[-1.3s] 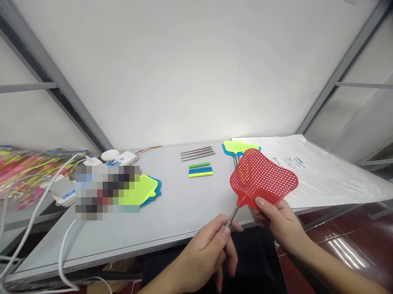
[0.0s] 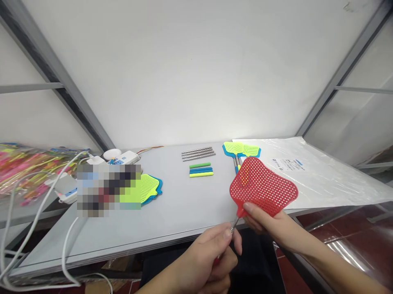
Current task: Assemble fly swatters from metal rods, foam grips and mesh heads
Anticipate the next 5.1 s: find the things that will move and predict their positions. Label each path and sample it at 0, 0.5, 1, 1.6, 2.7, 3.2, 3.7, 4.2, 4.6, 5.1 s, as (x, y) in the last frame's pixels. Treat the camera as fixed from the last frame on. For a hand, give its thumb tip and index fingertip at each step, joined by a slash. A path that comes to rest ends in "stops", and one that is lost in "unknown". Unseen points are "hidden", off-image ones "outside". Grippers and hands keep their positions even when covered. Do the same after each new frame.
red mesh swatter head: (262, 186) (257, 188) (258, 191) (275, 174) (279, 183) (276, 178) (287, 167) (193, 156) (187, 160) (169, 164)
telescopic rod with red grip: (230, 234) (218, 252) (229, 226) (209, 246) (236, 214) (243, 213) (236, 234) (228, 203) (232, 200) (227, 196)
left hand: (230, 228)/(239, 252) (228, 228)/(227, 255) (230, 227)/(224, 253) (222, 224)/(229, 244) (237, 218)/(241, 231) (246, 213)/(249, 230) (264, 204)/(266, 218) (219, 189)/(225, 188) (195, 179)/(207, 177) (178, 177)/(185, 175)
right hand: (244, 204)/(259, 227) (241, 205)/(259, 228) (239, 208)/(254, 230) (258, 192)/(252, 206) (253, 198)/(248, 208) (256, 196)/(255, 213) (271, 185)/(275, 206) (234, 207)/(231, 194) (236, 208)/(226, 200) (238, 209)/(230, 199)

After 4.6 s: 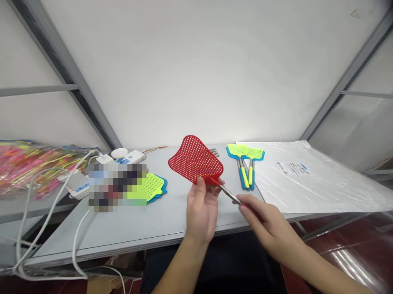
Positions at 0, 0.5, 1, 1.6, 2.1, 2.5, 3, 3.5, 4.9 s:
red mesh swatter head: (194, 160) (176, 164) (198, 166) (120, 162) (84, 144) (87, 105) (63, 101) (1, 71) (72, 84)
telescopic rod with red grip: (236, 201) (231, 197) (226, 194) (209, 198) (206, 190) (203, 176) (199, 175) (184, 169) (201, 167)
left hand: (201, 178)/(213, 177) (185, 176)/(191, 174) (205, 179)/(215, 181) (158, 172)/(168, 177) (172, 169)/(182, 176) (174, 156)/(187, 161) (174, 157)/(189, 158) (154, 150)/(173, 158) (210, 165)/(222, 173)
right hand: (240, 208)/(231, 200) (242, 210)/(234, 200) (225, 199)/(222, 206) (243, 211)/(246, 223) (265, 216)/(263, 224) (257, 213)/(256, 218) (264, 214)/(263, 218) (269, 215)/(267, 219) (269, 214)/(271, 223)

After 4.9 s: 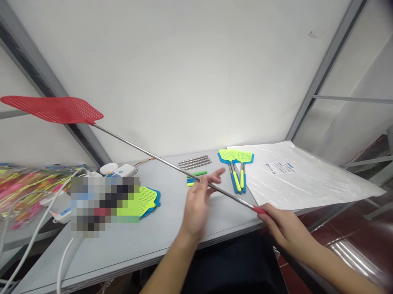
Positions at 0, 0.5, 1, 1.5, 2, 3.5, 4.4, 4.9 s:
red mesh swatter head: (58, 110) (107, 149) (106, 177) (140, 194) (172, 164) (189, 162) (198, 160) (230, 148)
telescopic rod with red grip: (192, 176) (211, 188) (210, 203) (235, 213) (241, 195) (230, 207) (230, 194) (239, 169)
left hand: (199, 174)/(211, 181) (179, 167)/(191, 174) (115, 171)/(133, 160) (164, 186)/(173, 167) (155, 162)/(157, 162) (202, 173)/(203, 172) (211, 177)/(215, 171) (221, 192)/(227, 182)
right hand: (260, 215)/(262, 224) (262, 213)/(265, 222) (262, 220)/(257, 221) (255, 223)/(258, 231) (264, 211)/(264, 213) (235, 203)/(236, 220) (231, 193)/(234, 201) (232, 163)/(235, 160)

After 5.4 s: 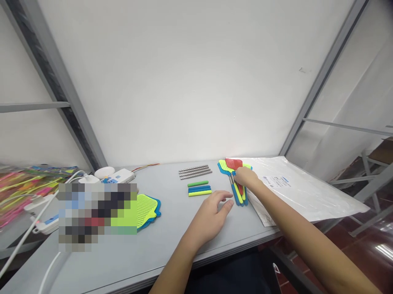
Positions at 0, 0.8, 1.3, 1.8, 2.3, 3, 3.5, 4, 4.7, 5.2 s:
yellow-green foam grip: (200, 193) (203, 194) (200, 207) (192, 216) (191, 222) (187, 223) (180, 227) (176, 227) (172, 229) (153, 221)
telescopic metal rod: (193, 167) (189, 171) (196, 168) (223, 173) (220, 188) (210, 192) (201, 199) (192, 207) (187, 211) (154, 196)
left hand: (232, 201)/(236, 195) (209, 204)/(206, 199) (196, 213)/(197, 208) (198, 212)/(195, 211) (202, 217)/(199, 213) (199, 215)/(198, 208) (156, 196)/(175, 201) (148, 197)/(167, 205) (133, 198)/(151, 205) (159, 218)/(163, 225)
right hand: (234, 179)/(237, 175) (198, 178)/(198, 173) (196, 171)/(195, 169) (226, 168)/(227, 169) (221, 176)/(223, 179) (211, 186)/(212, 191) (203, 192)/(204, 198) (195, 200)/(198, 208) (196, 198)/(194, 201) (165, 193)/(151, 189)

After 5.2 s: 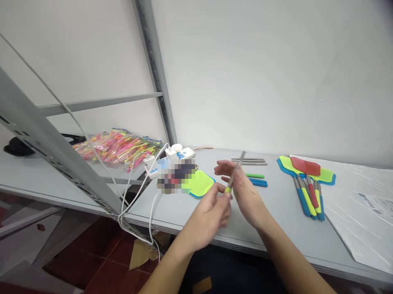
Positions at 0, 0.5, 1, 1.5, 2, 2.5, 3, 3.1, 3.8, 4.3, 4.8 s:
yellow-green foam grip: (227, 191) (172, 197) hidden hidden hidden hidden (250, 226) (252, 222) hidden hidden hidden
telescopic metal rod: (236, 170) (166, 165) (253, 202) (273, 219) (271, 217) (270, 218) (270, 220) (275, 216) (294, 221) (310, 236) (349, 242)
yellow-green mesh swatter head: (198, 183) (197, 186) (312, 164) (324, 191) (330, 194) (328, 194) (337, 202) (349, 200) (386, 219) (386, 227) outside
left hand: (226, 190)/(227, 198) (171, 173)/(177, 191) (250, 210)/(257, 212) (274, 226)/(278, 227) (273, 224)/(276, 226) (273, 225)/(274, 225) (274, 230)/(279, 225) (276, 222)/(283, 220) (293, 226)/(286, 237) (322, 241)/(314, 253) (338, 249)/(325, 261)
right hand: (233, 171)/(220, 165) (202, 197)/(197, 190) (314, 184)/(316, 187) (320, 207)/(314, 219) (316, 210)/(309, 218) (314, 210)/(306, 222) (316, 210)/(321, 233) (321, 206)/(326, 226) (338, 219)/(353, 248) (345, 232)/(354, 258) (367, 228)/(360, 240)

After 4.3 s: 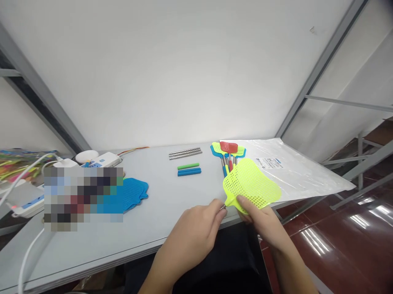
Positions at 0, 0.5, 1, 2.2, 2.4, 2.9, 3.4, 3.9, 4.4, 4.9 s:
yellow-green foam grip: hidden hidden hidden hidden (150, 231) (140, 222) (153, 215) (162, 195) (117, 187) (182, 199)
telescopic metal rod: (220, 210) (239, 203) (255, 198) (270, 197) (280, 199) (284, 199) (279, 203) (275, 193) (239, 194) (246, 201)
yellow-green mesh swatter head: (251, 185) (297, 163) (348, 157) outside outside hidden hidden hidden outside (341, 206)
left hand: (225, 211)/(223, 223) (232, 213)/(228, 225) (227, 216)/(217, 233) (208, 216)/(197, 233) (216, 216)/(204, 232) (207, 215)/(200, 224) (212, 211)/(208, 216) (168, 198)/(164, 191) (117, 174)/(108, 184) (175, 184)/(174, 194)
right hand: (237, 197)/(244, 213) (246, 189)/(246, 199) (270, 182)/(260, 197) (295, 179)/(284, 191) (262, 190)/(256, 207) (318, 182)/(299, 198) (289, 188)/(292, 214) (278, 185)/(274, 192) (301, 186)/(296, 184) (258, 184)/(246, 190)

